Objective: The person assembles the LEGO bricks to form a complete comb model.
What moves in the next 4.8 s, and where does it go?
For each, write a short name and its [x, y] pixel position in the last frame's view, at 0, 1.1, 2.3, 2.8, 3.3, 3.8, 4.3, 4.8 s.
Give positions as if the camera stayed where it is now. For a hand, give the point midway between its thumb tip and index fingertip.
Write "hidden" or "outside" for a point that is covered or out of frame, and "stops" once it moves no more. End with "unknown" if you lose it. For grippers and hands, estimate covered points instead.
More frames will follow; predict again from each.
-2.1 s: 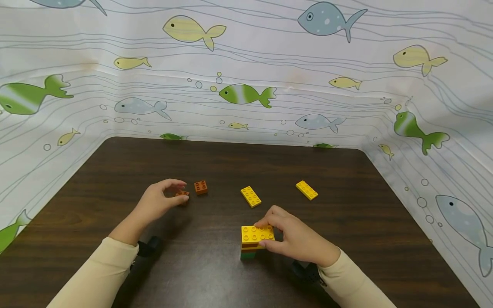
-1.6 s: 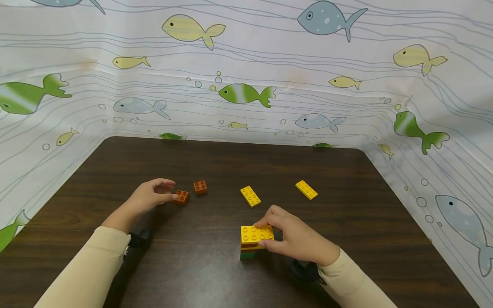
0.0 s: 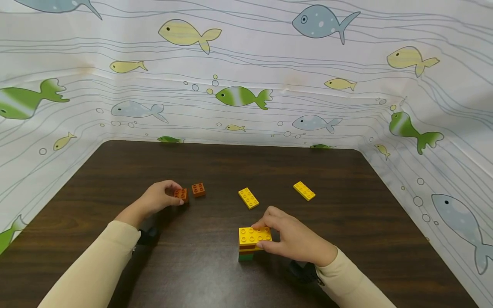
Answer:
brown square LEGO brick: [181, 195] [222, 211] [246, 232] stops
left hand: [178, 197] [218, 214] [247, 236] [247, 239] [246, 238] stops

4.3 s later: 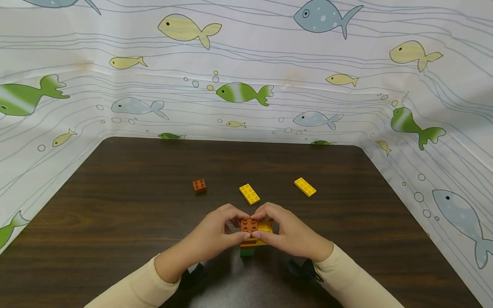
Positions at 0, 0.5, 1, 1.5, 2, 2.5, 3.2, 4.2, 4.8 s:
flat yellow LEGO plate: [250, 193] [250, 193] [250, 193] [250, 193] [249, 194] [249, 193] [251, 189] [259, 207] [260, 221]
right hand: [248, 231] [249, 231] [250, 205] [250, 192] [245, 195] [244, 195] [247, 191] [255, 210] [258, 224]

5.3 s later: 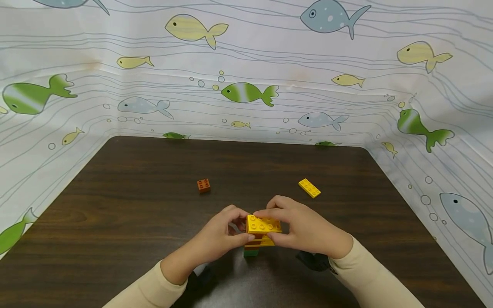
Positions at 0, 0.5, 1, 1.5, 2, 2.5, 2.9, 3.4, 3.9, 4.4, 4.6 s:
left hand: [250, 232] [250, 232] [249, 228] [249, 229] [249, 229] [245, 224] [216, 195] [199, 182] [200, 184] stops

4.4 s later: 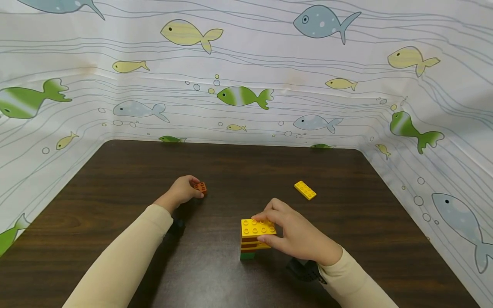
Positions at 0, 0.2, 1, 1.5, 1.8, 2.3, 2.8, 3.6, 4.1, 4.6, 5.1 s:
brown square LEGO brick: [200, 188] [201, 188] [213, 187] [226, 196] [235, 204] [242, 213] [248, 220] stops
left hand: [196, 190] [195, 190] [209, 190] [222, 199] [230, 208] [238, 218] [245, 225] [247, 230] stops

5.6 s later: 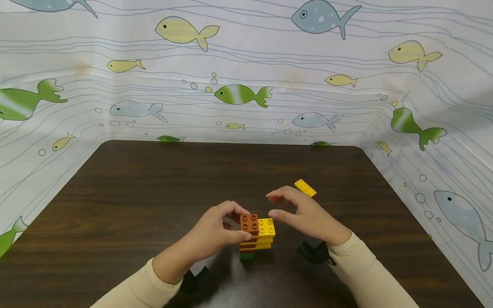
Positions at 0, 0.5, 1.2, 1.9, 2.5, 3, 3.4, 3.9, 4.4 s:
flat yellow LEGO plate: [305, 187] [305, 187] [303, 188] [304, 188] [288, 188] [277, 198] [272, 206] [265, 214] [260, 220]
right hand: [264, 208] [288, 182] [299, 185] [302, 189] [286, 189] [273, 200] [268, 209] [262, 218] [256, 223]

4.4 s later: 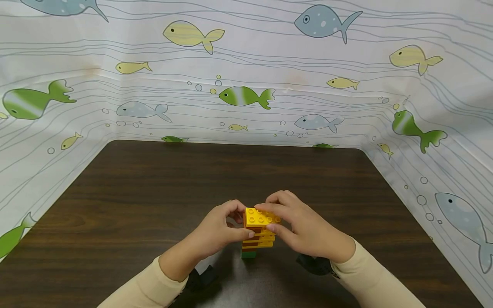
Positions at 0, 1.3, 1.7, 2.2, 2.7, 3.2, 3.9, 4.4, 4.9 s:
brown square LEGO brick: [254, 229] [254, 230] [254, 230] [254, 230] [254, 230] [252, 231] [252, 231] [252, 231] [250, 214]
flat yellow LEGO plate: [261, 234] [261, 235] [260, 234] [260, 235] [260, 234] [260, 234] [260, 234] [261, 234] [259, 219]
flat yellow LEGO plate: [263, 217] [262, 218] [261, 218] [261, 218] [261, 218] [261, 219] [261, 219] [261, 219] [259, 202]
left hand: [248, 228] [246, 222] [245, 223] [245, 223] [245, 223] [241, 225] [242, 237] [245, 239] [243, 226]
right hand: [258, 221] [257, 222] [258, 222] [256, 223] [257, 223] [263, 219] [262, 237] [262, 238] [261, 229]

